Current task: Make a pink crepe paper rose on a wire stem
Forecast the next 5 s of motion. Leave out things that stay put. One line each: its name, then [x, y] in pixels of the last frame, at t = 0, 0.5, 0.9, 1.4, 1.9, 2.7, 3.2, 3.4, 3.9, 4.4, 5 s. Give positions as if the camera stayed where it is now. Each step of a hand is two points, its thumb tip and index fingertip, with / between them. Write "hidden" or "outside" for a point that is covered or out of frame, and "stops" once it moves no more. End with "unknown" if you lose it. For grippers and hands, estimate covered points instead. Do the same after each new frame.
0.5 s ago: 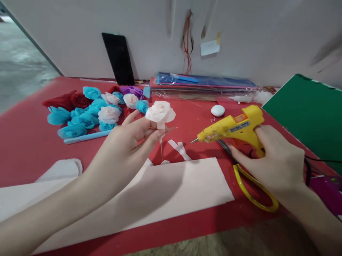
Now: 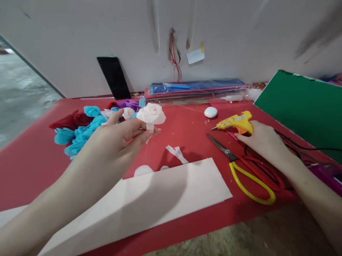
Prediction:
pink crepe paper rose on wire stem: [151, 122] [163, 117] [158, 112] [151, 109] [155, 113] [157, 113] [158, 113] [153, 110] [147, 105] [157, 114] [163, 120]
yellow hot glue gun: [239, 123] [246, 127] stops
left hand: [150, 130]/[151, 142] [164, 134]/[152, 148] [160, 131]/[159, 136] [154, 125]/[162, 139] [158, 127]/[174, 124] [159, 129]/[173, 132] [163, 129]/[173, 134] [159, 123]/[168, 128] [162, 121]/[173, 122] [169, 124]/[182, 129] [176, 140]/[187, 137]
right hand: [233, 131]/[244, 131] [183, 144]/[176, 142] [167, 144]/[165, 145] [176, 138]/[172, 137] [170, 135]/[167, 133] [171, 142]/[166, 139] [171, 140]/[167, 141] [172, 142]/[166, 147] [183, 131]/[177, 136] [171, 141]/[158, 157] [170, 148]/[161, 165]

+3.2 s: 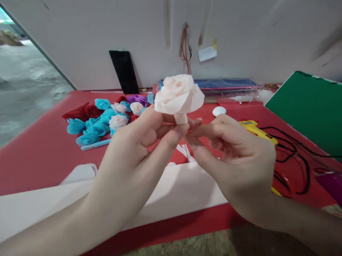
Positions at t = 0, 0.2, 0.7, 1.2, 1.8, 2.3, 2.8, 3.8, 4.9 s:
pink crepe paper rose on wire stem: [180, 111] [176, 108] [171, 103] [180, 112] [187, 118] [189, 120] [190, 120] [191, 123] [180, 111]
left hand: [184, 127]/[194, 133] [181, 121]/[190, 127] [185, 119]/[195, 121] [190, 123]/[203, 128] [199, 139]/[214, 137] [198, 137]/[207, 146] [187, 137]/[197, 138] [181, 144]/[181, 160] [189, 122]/[195, 128]
right hand: [190, 139]/[187, 140] [191, 141]/[187, 146] [202, 130]/[198, 136] [191, 140]/[179, 155] [192, 148]/[184, 163] [189, 152]/[182, 166] [187, 154]/[185, 173] [186, 155]/[176, 169] [193, 143]/[181, 147]

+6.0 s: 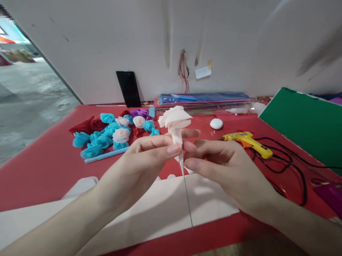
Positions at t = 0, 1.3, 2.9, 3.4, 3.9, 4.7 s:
pink crepe paper rose on wire stem: [176, 130] [172, 128] [161, 131] hidden hidden [171, 129]
left hand: [183, 145]/[192, 151] [178, 137]/[184, 140] [170, 138]/[173, 140] unknown
right hand: [183, 163]/[184, 164] [190, 139]/[190, 144] [200, 126]/[195, 130] [203, 123]/[197, 130] [199, 128]/[195, 129] [194, 137]/[198, 138]

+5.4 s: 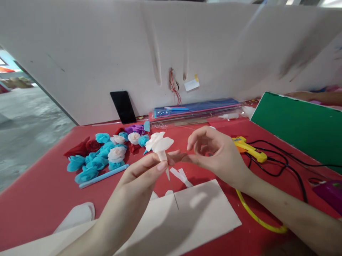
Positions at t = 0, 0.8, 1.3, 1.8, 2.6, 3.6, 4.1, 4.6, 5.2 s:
pink crepe paper rose on wire stem: [161, 151] [159, 147] [146, 139] [146, 139] [145, 137] [145, 138] [141, 135] [144, 146] [164, 160]
left hand: [170, 161]/[169, 169] [163, 156]/[167, 160] [149, 144]/[153, 149] [149, 142]/[154, 148] [148, 145]/[153, 148] [149, 142]/[156, 146] [147, 140]/[150, 143] [155, 159]/[160, 162] [172, 175]/[171, 200]
right hand: [184, 157]/[192, 148] [189, 153]/[180, 155] [189, 143]/[188, 146] [193, 132]/[190, 137] [198, 124]/[204, 137] [193, 144]/[187, 139] unknown

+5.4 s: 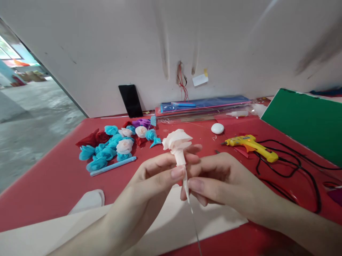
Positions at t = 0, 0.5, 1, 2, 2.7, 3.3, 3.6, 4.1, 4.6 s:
pink crepe paper rose on wire stem: [179, 152] [182, 153] [181, 153] [187, 159] [185, 159] [186, 159] [186, 158] [182, 153] [183, 154]
left hand: [187, 167]/[197, 165] [188, 170]/[193, 185] [184, 163]/[188, 191] [188, 171]/[193, 190] [189, 172]/[193, 192] [188, 170]/[192, 190] [188, 168]/[192, 190] [185, 162]/[194, 180] [185, 164]/[197, 178]
right hand: [182, 183]/[190, 203] [182, 184]/[197, 205] [183, 183]/[198, 204] [182, 192]/[205, 215] [180, 193]/[193, 216] [181, 191]/[190, 211] [180, 191]/[187, 205] [181, 181]/[192, 206] [179, 187]/[192, 207]

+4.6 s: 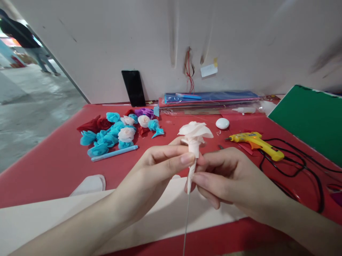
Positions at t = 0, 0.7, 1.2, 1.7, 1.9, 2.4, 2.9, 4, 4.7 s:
pink crepe paper rose on wire stem: [193, 143] [197, 146] [197, 148] [191, 142] [185, 137] [164, 154] [165, 143] [176, 145] [178, 144]
left hand: [196, 153]/[210, 169] [199, 157]/[207, 178] [199, 161]/[206, 181] [194, 155]/[194, 177] [188, 151]/[192, 166] [191, 164]/[196, 156] [194, 157]/[194, 159] [198, 166]/[199, 173] [198, 173]/[202, 179]
right hand: [187, 178]/[201, 200] [189, 187]/[199, 202] [191, 186]/[197, 199] [188, 191]/[195, 193] [185, 185]/[192, 184] [212, 156]/[209, 168] [202, 164]/[201, 171] [210, 166]/[212, 177] [204, 173]/[213, 184]

